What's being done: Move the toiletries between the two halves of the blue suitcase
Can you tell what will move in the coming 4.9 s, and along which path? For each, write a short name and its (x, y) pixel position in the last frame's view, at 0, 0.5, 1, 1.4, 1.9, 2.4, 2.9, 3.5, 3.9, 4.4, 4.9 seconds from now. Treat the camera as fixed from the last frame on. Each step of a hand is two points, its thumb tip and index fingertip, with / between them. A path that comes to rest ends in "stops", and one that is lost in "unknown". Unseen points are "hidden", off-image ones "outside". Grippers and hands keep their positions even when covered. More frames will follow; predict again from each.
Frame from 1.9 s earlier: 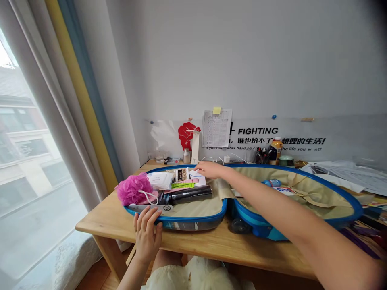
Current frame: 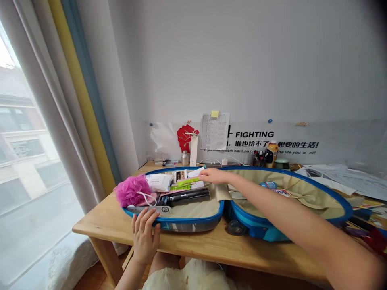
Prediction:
green and pink toothbrush pack: (188, 181) (178, 193) stops
small clear bottle with white cap: (239, 195) (239, 195) (239, 195) (240, 195) (199, 196) (179, 207) stops
cream tube: (238, 188) (238, 188) (238, 188) (238, 188) (238, 188) (238, 188) (238, 188) (236, 188) (219, 173) (197, 203) (201, 204)
right hand: (197, 179)/(200, 181) (212, 172)/(212, 175) (248, 200)/(244, 194) (247, 199)/(246, 195) (203, 199)/(204, 194) (191, 198)/(191, 195) (234, 187)/(235, 184) (239, 191)/(241, 188) (222, 175)/(220, 175) (206, 208)/(202, 196) (234, 182)/(234, 178)

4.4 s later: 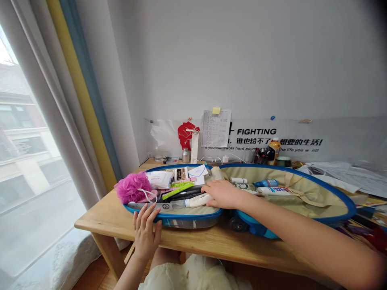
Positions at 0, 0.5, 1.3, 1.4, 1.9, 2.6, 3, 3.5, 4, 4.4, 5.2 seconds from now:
small white bottle: (239, 180) (236, 179) (198, 180) (186, 191) (174, 199) stops
white bottle with green print: (244, 187) (244, 187) (244, 187) (244, 187) (244, 187) (244, 187) (236, 185) (235, 184) (199, 202) (188, 208) (191, 208)
right hand: (207, 205)/(203, 194) (234, 179)/(235, 176) (203, 184)/(200, 180) (191, 194)/(189, 190) (180, 202)/(177, 189) (243, 198)/(235, 190) (234, 193)/(237, 191) (240, 191)/(233, 183) (207, 206)/(193, 197) (192, 212)/(182, 205) (242, 193)/(243, 188)

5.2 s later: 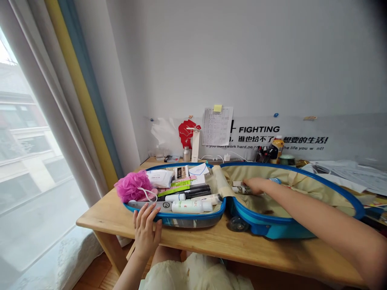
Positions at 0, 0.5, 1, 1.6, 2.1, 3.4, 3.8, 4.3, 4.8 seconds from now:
patterned bottle with clear cap: (243, 190) (239, 167) (197, 194) stops
white toothpaste tube: (277, 190) (277, 190) (277, 190) (277, 190) hidden (193, 173) (184, 182) (182, 186) (182, 186)
small blue bottle: (274, 181) (274, 181) (274, 181) (274, 181) (274, 181) (274, 181) (274, 181) (274, 181) (265, 186)
right hand: (244, 192)/(244, 187) (247, 174)/(244, 168) (209, 195)/(204, 187) (234, 164)/(233, 163) unknown

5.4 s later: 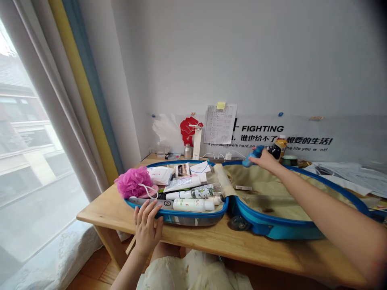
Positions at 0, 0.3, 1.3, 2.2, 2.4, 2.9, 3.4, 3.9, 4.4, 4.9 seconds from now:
small blue bottle: (253, 156) (205, 158) (183, 172) stops
small pale pink box: (244, 188) (244, 188) (244, 188) (241, 183) (233, 161) (193, 173) (185, 177) (184, 176) (180, 178) (180, 178)
right hand: (245, 159)/(248, 154) (200, 156)/(203, 155) (198, 157)/(198, 157) (242, 189)/(245, 187) (232, 167)/(232, 166) (198, 175)/(194, 172) (205, 171)/(198, 167) (189, 176)/(195, 176) (188, 179)/(191, 175) (187, 179)/(188, 174)

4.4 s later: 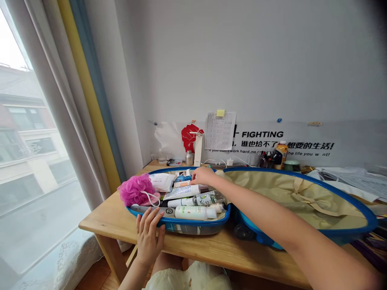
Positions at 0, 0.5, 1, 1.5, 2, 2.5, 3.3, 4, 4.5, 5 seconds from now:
small metal clip: (258, 200) (258, 200) (258, 200) (258, 200) (256, 199) (241, 192) (214, 179) hidden hidden hidden
right hand: (189, 185)/(192, 182) (189, 185)/(189, 181) (186, 183)/(188, 181) (224, 175)/(228, 175) (249, 198)/(250, 198) unknown

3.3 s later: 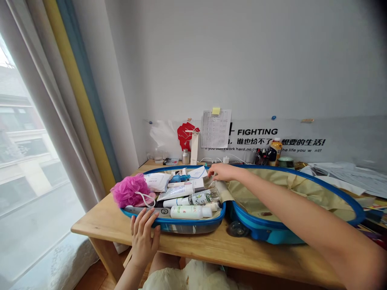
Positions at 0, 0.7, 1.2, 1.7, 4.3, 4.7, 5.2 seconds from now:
blue suitcase: (235, 203) (235, 203) (235, 203) (235, 203) (206, 202) (196, 200) (197, 200)
left hand: (155, 224)/(158, 213) (155, 225)/(157, 213) (155, 225)/(157, 213) (155, 225)/(157, 213) (166, 218)/(160, 216) (145, 216)/(142, 215) (127, 204)/(129, 205)
right hand: (214, 180)/(211, 179) (251, 224)/(254, 223) (258, 213)/(260, 211) unknown

